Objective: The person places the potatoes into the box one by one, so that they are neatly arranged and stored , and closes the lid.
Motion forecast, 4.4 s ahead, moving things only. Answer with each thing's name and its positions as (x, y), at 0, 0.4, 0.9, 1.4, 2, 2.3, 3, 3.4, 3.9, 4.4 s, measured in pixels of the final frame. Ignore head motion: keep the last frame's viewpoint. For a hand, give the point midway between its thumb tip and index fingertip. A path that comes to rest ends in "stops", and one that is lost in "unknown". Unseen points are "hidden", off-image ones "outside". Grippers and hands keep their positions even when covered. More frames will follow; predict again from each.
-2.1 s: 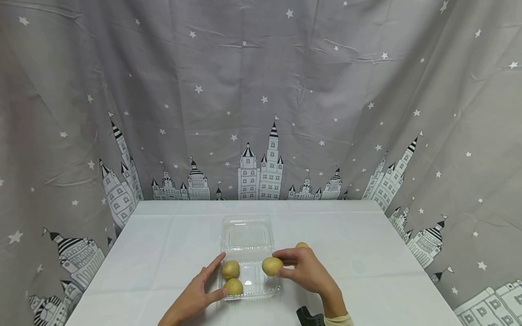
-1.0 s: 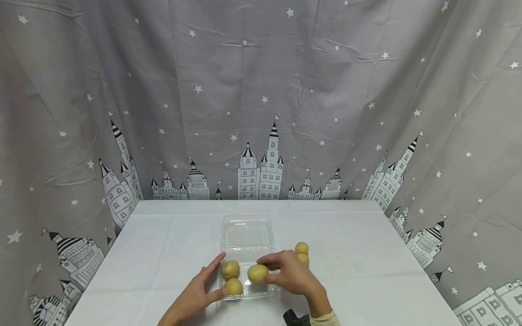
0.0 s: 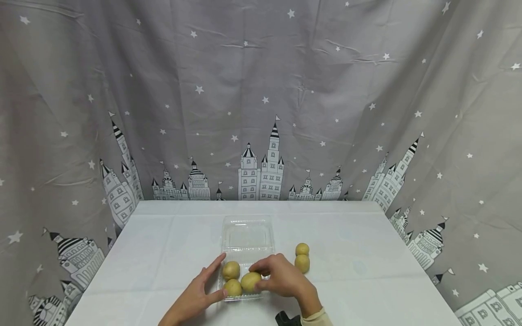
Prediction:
right hand: (242, 280) (242, 283) (243, 285) (242, 283) (242, 281) (243, 277) (247, 271) (253, 269) (261, 264) (276, 256)

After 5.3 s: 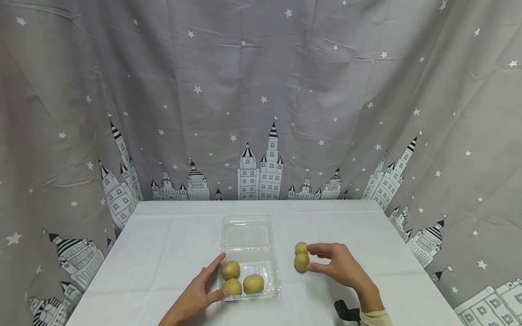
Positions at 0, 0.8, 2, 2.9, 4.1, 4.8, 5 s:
round yellow potato: (302, 263) (302, 263) (301, 261) (300, 261) (300, 261) (294, 256) (291, 254)
right hand: (297, 257) (299, 260) (294, 260) (289, 258) (290, 257) (285, 253) (281, 252)

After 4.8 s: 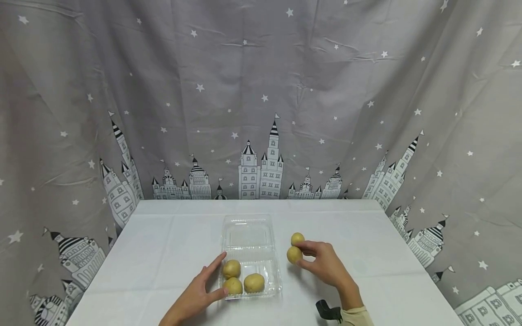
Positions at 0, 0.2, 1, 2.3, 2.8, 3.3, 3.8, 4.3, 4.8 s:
round yellow potato: (294, 255) (291, 254) (275, 254) (255, 260) (252, 261) (251, 264) stops
right hand: (285, 252) (281, 251) (266, 252) (246, 258) (244, 259) (240, 262) (238, 264) (238, 265) (242, 261)

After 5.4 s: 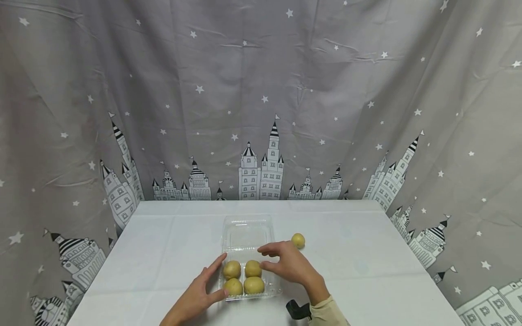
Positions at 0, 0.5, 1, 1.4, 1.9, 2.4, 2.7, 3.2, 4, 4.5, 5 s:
right hand: (250, 257) (255, 256) (264, 256) (275, 255) (289, 254) (299, 253) (302, 253) (306, 249) (303, 243) (299, 240) (293, 238)

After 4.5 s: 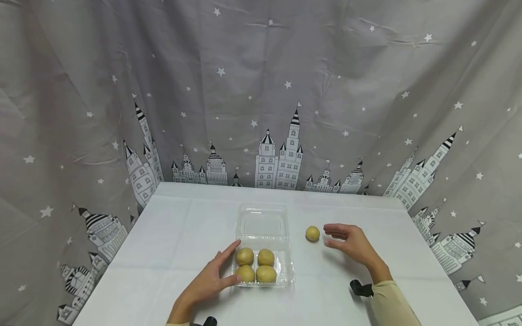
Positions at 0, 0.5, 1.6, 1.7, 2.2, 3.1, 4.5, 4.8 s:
small round yellow potato: (312, 234) (312, 234) (315, 235) (315, 235) (318, 239) (310, 247) (288, 262) (287, 263)
right hand: (314, 234) (308, 231) (304, 232) (304, 233) (307, 236) (299, 245) (275, 261) (274, 264)

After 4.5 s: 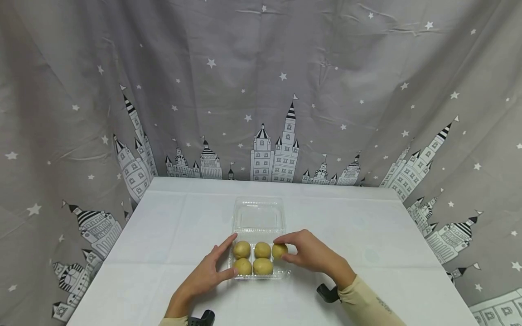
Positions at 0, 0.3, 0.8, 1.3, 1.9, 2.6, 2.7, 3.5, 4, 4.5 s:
clear plastic clamshell box: (259, 241) (259, 241) (259, 241) (259, 241) (259, 241) (259, 241) (259, 241) (260, 238) (260, 244) (259, 253)
right hand: (268, 251) (266, 253) (269, 260) (262, 255) (270, 240) (280, 211) (280, 208) (277, 202) (281, 207) (277, 233)

